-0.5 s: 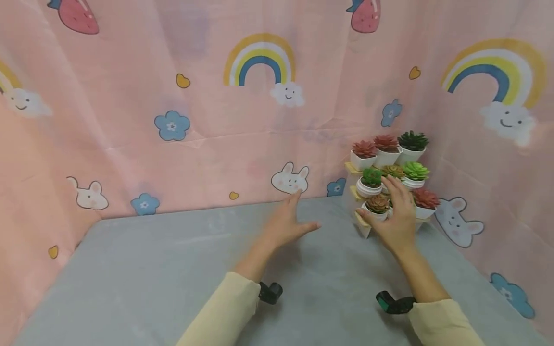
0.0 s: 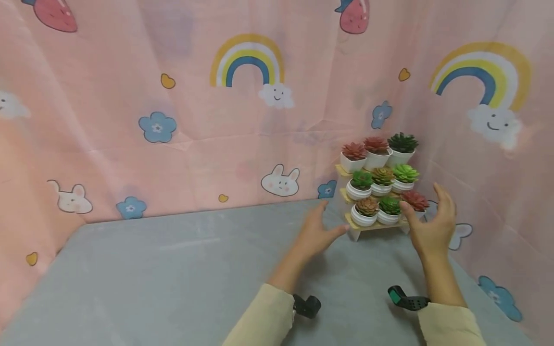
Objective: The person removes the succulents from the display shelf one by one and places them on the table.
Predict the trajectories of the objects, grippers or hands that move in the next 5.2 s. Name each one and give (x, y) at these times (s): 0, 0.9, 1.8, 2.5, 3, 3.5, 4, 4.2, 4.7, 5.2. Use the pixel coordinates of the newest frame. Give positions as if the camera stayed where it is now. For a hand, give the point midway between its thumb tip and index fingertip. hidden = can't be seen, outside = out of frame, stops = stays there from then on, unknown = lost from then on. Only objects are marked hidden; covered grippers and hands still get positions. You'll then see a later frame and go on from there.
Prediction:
three-tier wooden display shelf: (379, 200) (378, 198) (377, 199) (367, 198) stops
orange-brown succulent in round white pot: (365, 211) (365, 211) (364, 212) (350, 211) (349, 211) (347, 212) (345, 212) stops
green succulent in round white pot: (390, 210) (390, 210) (389, 210) (376, 210) stops
pink-red succulent in angular white pot: (415, 205) (415, 205) (411, 206) (401, 207) (401, 207) (399, 207) (396, 208) (394, 208) (391, 209) (389, 209)
green broad-leaf succulent in round white pot: (359, 185) (359, 185) (359, 185) (346, 183) stops
olive-yellow succulent in round white pot: (382, 182) (382, 182) (381, 181) (370, 179) stops
left hand: (344, 211) (367, 222) (363, 220) (348, 219) (347, 217) (345, 217) (343, 217) stops
right hand: (423, 191) (422, 210) (424, 209) (409, 209) (409, 209) (407, 210) (408, 212) stops

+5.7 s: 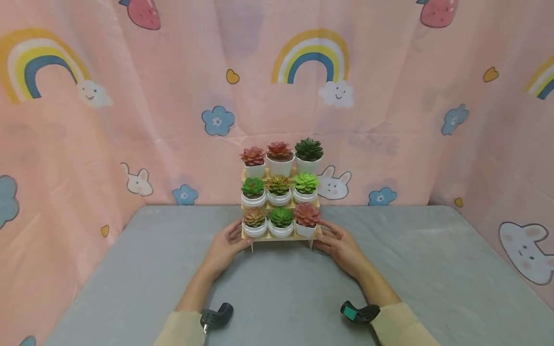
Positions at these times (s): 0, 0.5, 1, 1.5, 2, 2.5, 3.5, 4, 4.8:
orange-brown succulent in round white pot: (255, 222) (255, 222) (255, 222) (255, 224) (237, 212) (224, 197) (223, 207) stops
left hand: (257, 227) (256, 219) (265, 220) (265, 221) (247, 212) (235, 196) (233, 204) (233, 207) (229, 198)

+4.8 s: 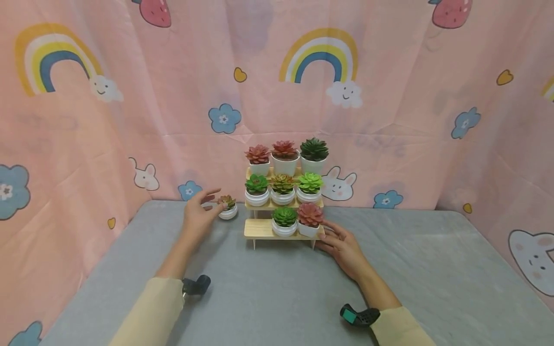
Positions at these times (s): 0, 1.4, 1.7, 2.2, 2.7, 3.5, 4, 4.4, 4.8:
green succulent in round white pot: (285, 221) (285, 221) (285, 221) (284, 221) (285, 221) (265, 204) (225, 188) (207, 191) (202, 196)
left hand: (233, 196) (291, 215) (295, 220) (296, 221) (295, 222) (275, 205) (236, 188) (220, 189) (213, 194)

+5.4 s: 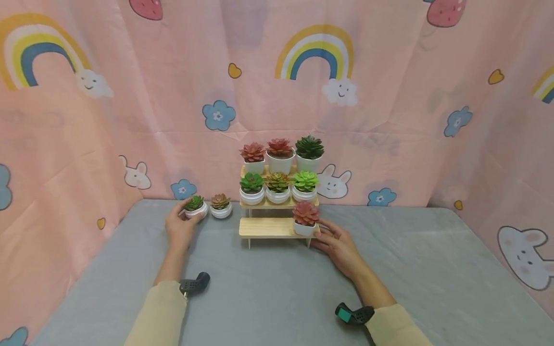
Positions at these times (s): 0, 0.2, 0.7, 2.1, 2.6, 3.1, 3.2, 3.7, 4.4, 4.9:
pink-red succulent in angular white pot: (306, 218) (306, 218) (306, 218) (306, 218) (306, 218) (306, 218) (305, 219) (305, 219) (295, 220) (253, 207)
left hand: (206, 205) (207, 206) (208, 207) (239, 186) (284, 208) (309, 217) (311, 216) (314, 217) (302, 218) (261, 207)

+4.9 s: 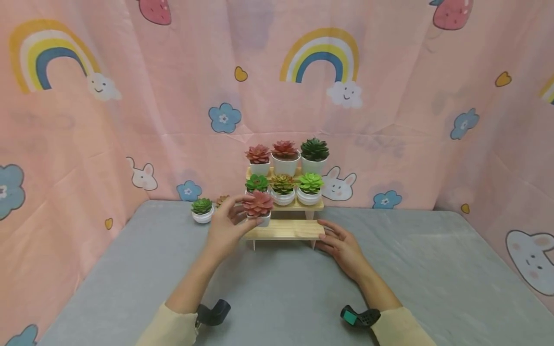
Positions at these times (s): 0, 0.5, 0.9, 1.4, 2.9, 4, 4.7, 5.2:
pink-red succulent in angular white pot: (258, 209) (206, 188) (183, 192) (175, 203) (180, 215) stops
left hand: (266, 208) (216, 189) (195, 191) (187, 202) (185, 205) (267, 185) (272, 189) (265, 189)

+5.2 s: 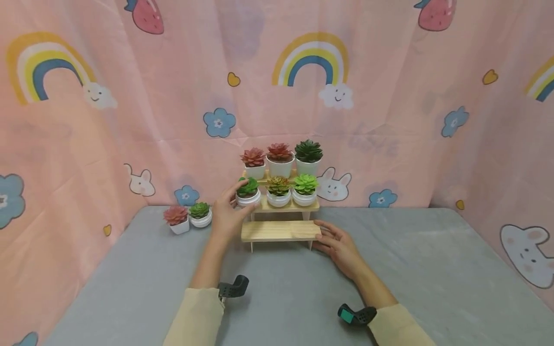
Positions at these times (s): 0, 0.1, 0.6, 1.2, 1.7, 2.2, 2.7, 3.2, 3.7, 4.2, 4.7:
green broad-leaf succulent in round white pot: (248, 193) (245, 193) (220, 198) (219, 220) (222, 227) stops
left hand: (261, 191) (259, 190) (234, 197) (232, 219) (234, 228) (232, 229) (232, 219) (256, 198) (280, 187) (291, 189) (289, 190)

